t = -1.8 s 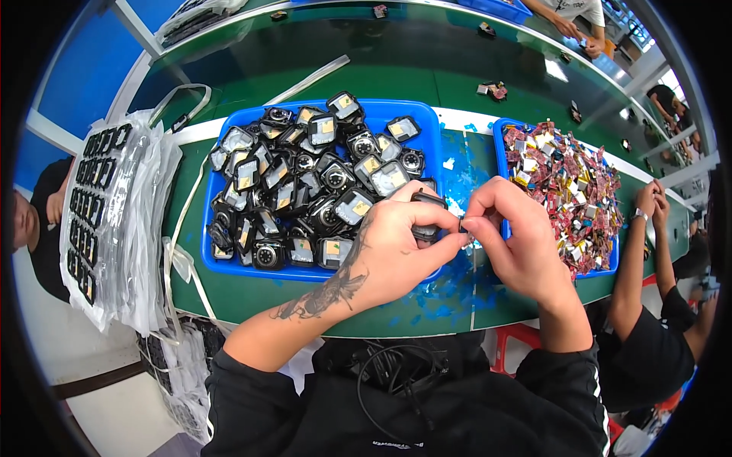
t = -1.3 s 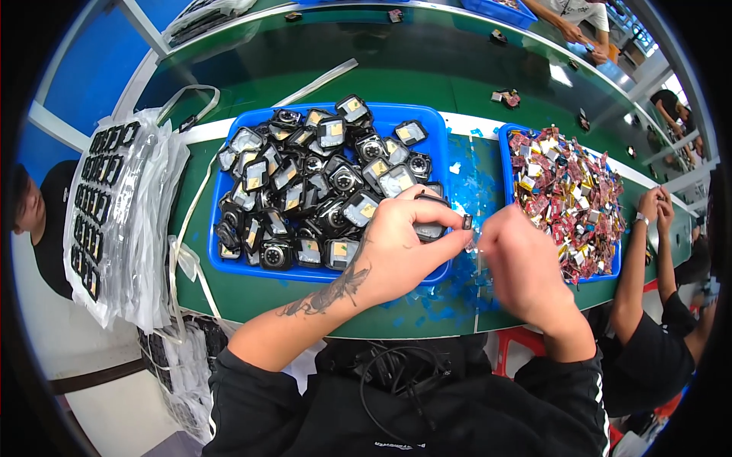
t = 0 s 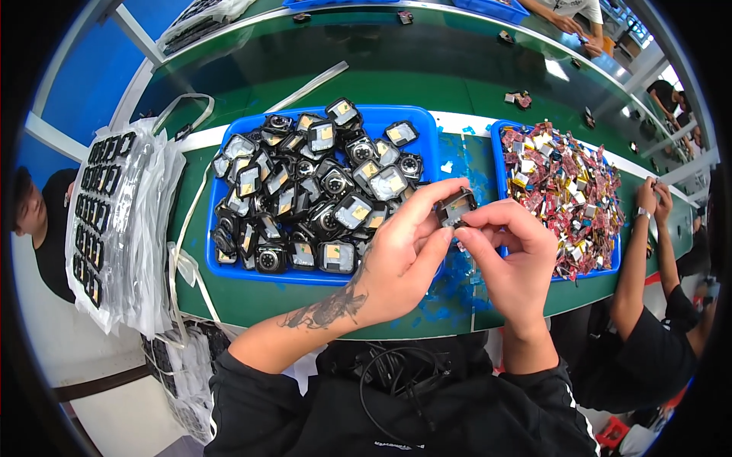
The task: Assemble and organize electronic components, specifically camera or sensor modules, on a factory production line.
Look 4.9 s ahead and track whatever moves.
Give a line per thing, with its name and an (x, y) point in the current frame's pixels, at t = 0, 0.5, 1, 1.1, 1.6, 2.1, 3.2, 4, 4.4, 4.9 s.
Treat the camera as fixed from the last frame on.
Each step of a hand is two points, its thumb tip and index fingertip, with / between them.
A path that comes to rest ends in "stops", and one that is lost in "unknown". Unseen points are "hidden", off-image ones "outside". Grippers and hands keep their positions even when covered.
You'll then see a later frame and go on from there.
black smartwatch case: (456, 207) (466, 208) (495, 205) (507, 207) (511, 200) (502, 227) (468, 220) (461, 87) (506, 101) (506, 101)
red circuit board with battery: (460, 232) (460, 239) (455, 253) (457, 249) (469, 233) (474, 254) (468, 228) hidden hidden hidden
black smartwatch case: hidden hidden hidden hidden hidden hidden hidden hidden (421, 195) (431, 212)
left hand: (444, 238)/(454, 184) (448, 231)/(459, 186) (452, 237)/(461, 191) (452, 238)/(462, 193) (437, 212)/(446, 169) (449, 255)/(464, 235) (454, 242)/(455, 180) (386, 189)/(384, 174) (417, 193)/(411, 154) (453, 255)/(463, 226)
right hand: (461, 234)/(466, 219) (464, 225)/(470, 216) (467, 224)/(472, 217) (467, 227)/(477, 226) (474, 248)/(488, 217) (488, 251)/(488, 247) (466, 238)/(488, 201) (473, 100)/(468, 87) (468, 246)/(470, 233) (464, 241)/(465, 230)

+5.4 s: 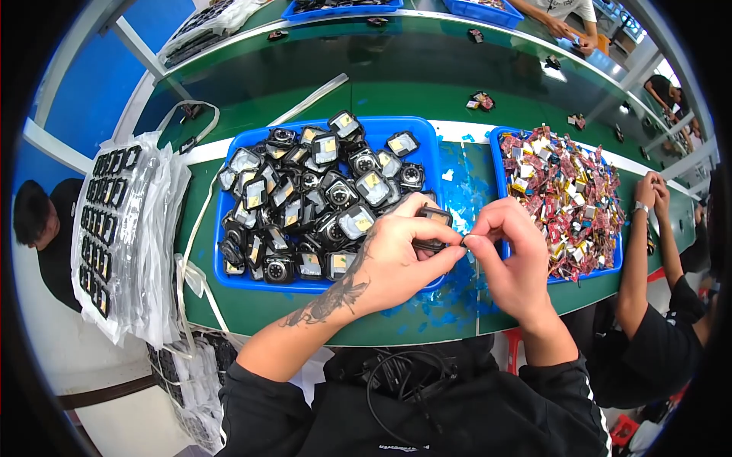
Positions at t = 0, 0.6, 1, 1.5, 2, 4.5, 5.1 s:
black smartwatch case: (431, 226) (433, 230) (447, 210) (458, 213) (464, 215) (450, 87) (450, 87)
black smartwatch case: hidden hidden hidden hidden hidden (375, 186) (406, 189)
left hand: (455, 259)/(458, 243) (459, 249)/(461, 244) (441, 226)/(453, 179) (448, 240)/(460, 194) (449, 232)/(458, 185) (387, 180)/(377, 173) (416, 189)/(417, 156)
right hand: (468, 239)/(476, 234) (475, 245)/(468, 224) (473, 234)/(477, 221) (465, 228)/(468, 219) (474, 228)/(496, 208) (482, 92)/(484, 80) (541, 141)/(539, 131)

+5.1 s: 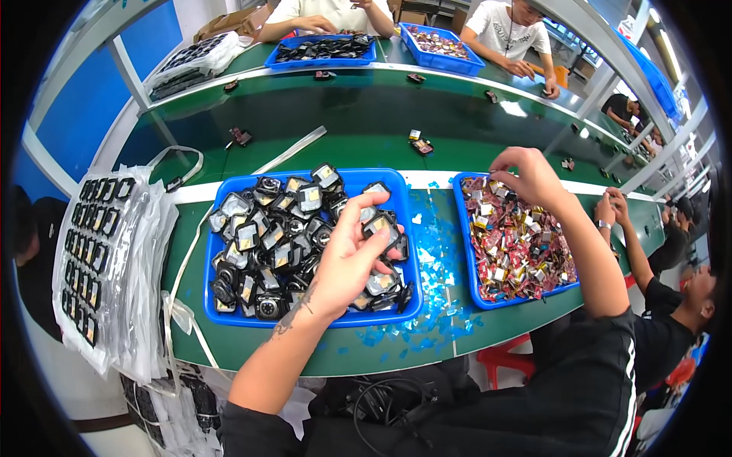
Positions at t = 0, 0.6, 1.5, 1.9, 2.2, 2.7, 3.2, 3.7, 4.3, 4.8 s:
black smartwatch case: (382, 231) (407, 257) (382, 241) (405, 252) (409, 260) (403, 256) (414, 268) (410, 250) (430, 247) (432, 248)
red circuit board with battery: (496, 183) (443, 267) (414, 281) (426, 276) (441, 280) (443, 273) (450, 284) (434, 257) (430, 275) (431, 278)
left hand: (390, 230)/(390, 202) (433, 278)/(434, 270) (400, 237)/(406, 230) (428, 291)/(427, 256) (431, 293)/(434, 276) (425, 276)/(428, 263) (435, 291)/(436, 280) (419, 263)/(422, 229) (423, 272)/(427, 232) (426, 272)/(431, 232)
right hand: (497, 180)/(495, 171) (450, 273)/(448, 264) (432, 281)/(425, 264) (441, 280)/(438, 272) (441, 277)/(449, 271) (450, 262)/(443, 262) (444, 260)/(443, 260) (455, 257)/(454, 245) (436, 264)/(438, 255) (436, 264)/(438, 256)

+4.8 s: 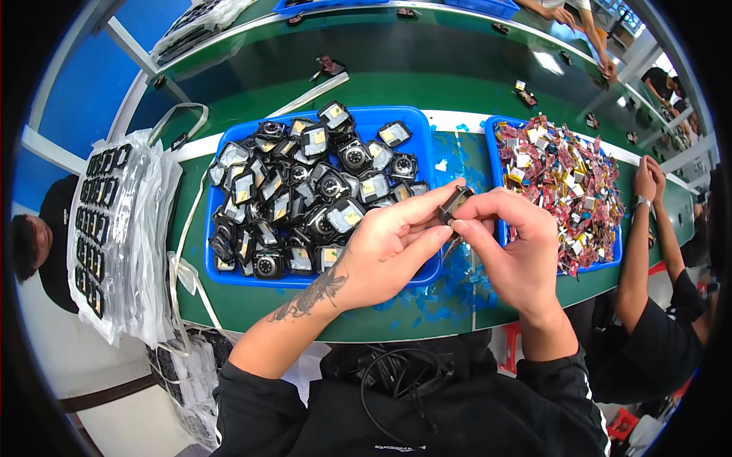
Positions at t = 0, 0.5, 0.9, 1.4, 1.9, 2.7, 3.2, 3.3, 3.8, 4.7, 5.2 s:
black smartwatch case: (456, 205) (460, 208) (467, 211) (462, 218) (454, 214) (456, 228) (456, 227) (459, 228) (456, 161) (498, 78) (498, 78)
red circuit board with battery: (453, 241) (453, 247) (461, 245) (487, 235) (473, 249) (469, 247) (459, 238) (459, 240) (464, 183) hidden hidden
black smartwatch case: hidden hidden hidden hidden hidden hidden hidden hidden hidden (366, 165) (395, 185)
red circuit board with battery: hidden hidden hidden hidden hidden hidden hidden hidden hidden (517, 145) (501, 135)
left hand: (447, 234)/(456, 185) (445, 234)/(459, 187) (441, 226)/(453, 181) (445, 243)/(476, 222) (446, 250)/(462, 224) (455, 260)/(464, 244) (449, 251)/(466, 217) (450, 250)/(468, 215) (410, 205)/(401, 162) (366, 164)/(369, 149) (399, 181)/(389, 168)
right hand: (460, 224)/(462, 215) (462, 225)/(473, 226) (451, 253)/(489, 224) (478, 244)/(486, 221) (490, 240)/(484, 235) (477, 247)/(490, 221) (471, 237)/(490, 204) (472, 237)/(489, 201) (473, 169)/(474, 126) (523, 147)/(522, 140) (502, 136)/(503, 130)

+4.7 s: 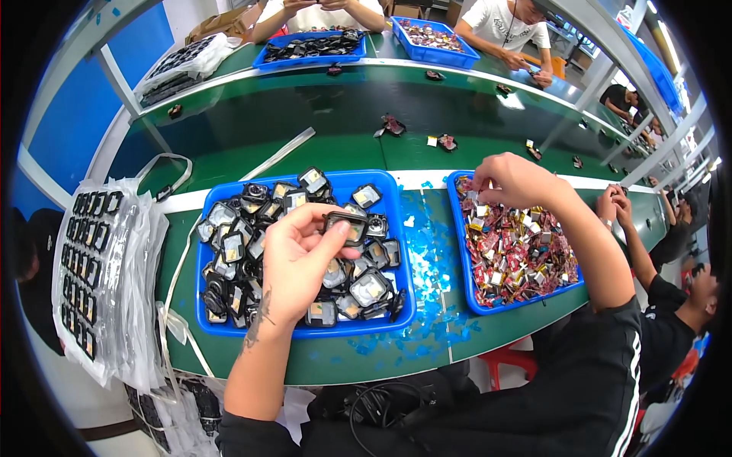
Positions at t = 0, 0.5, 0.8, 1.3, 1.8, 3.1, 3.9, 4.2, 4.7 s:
black smartwatch case: (345, 228) (371, 246) (367, 243) (382, 257) (395, 269) (421, 260) (413, 253) (417, 250) (419, 276)
red circuit board with battery: (477, 194) (463, 187) (462, 187) (461, 253) (430, 273) (421, 282) (428, 276) (425, 276) (441, 288)
left hand: (345, 228)/(347, 214) (374, 241)/(365, 230) (373, 237)/(366, 226) (405, 262)/(411, 240) (426, 291)/(424, 281) (411, 282)/(420, 244) (411, 276)/(415, 234) (414, 284)/(424, 240) (421, 300)/(428, 288)
right hand: (483, 196)/(482, 189) (463, 187)/(464, 181) (467, 183)/(470, 178) (476, 243)/(476, 227) (433, 272)/(438, 264) (425, 277)/(429, 267) (433, 275)/(449, 258) (438, 281)/(443, 266) (445, 295)/(451, 280)

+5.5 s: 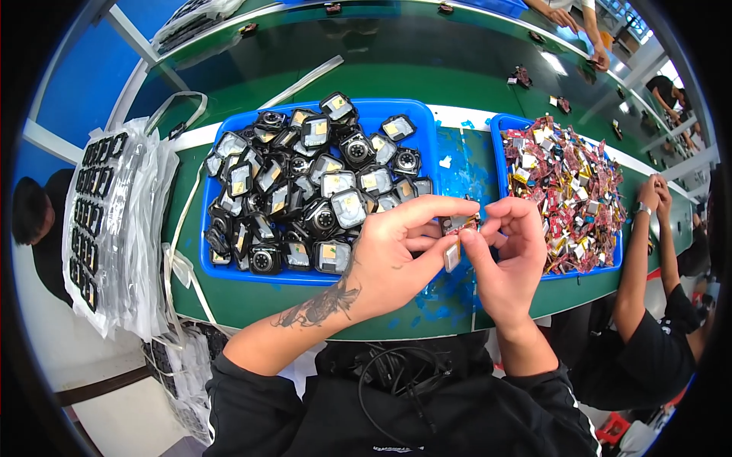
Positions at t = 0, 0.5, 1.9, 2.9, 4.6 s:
black smartwatch case: (460, 222) (444, 196) (488, 81) stops
red circuit board with battery: (460, 232) (454, 214) hidden hidden hidden
black smartwatch case: hidden hidden (423, 221) (426, 204) (465, 198)
red circuit board with battery: hidden hidden (555, 146) (462, 216) (458, 238)
left hand: (449, 243)/(468, 206) (442, 215)/(436, 153) (431, 211)/(437, 198) (457, 233)/(454, 225) (453, 224)/(463, 187)
right hand: (461, 233)/(489, 207) (454, 209)/(462, 165) (560, 157)/(563, 144) (469, 212)/(478, 211) (469, 217)/(471, 213)

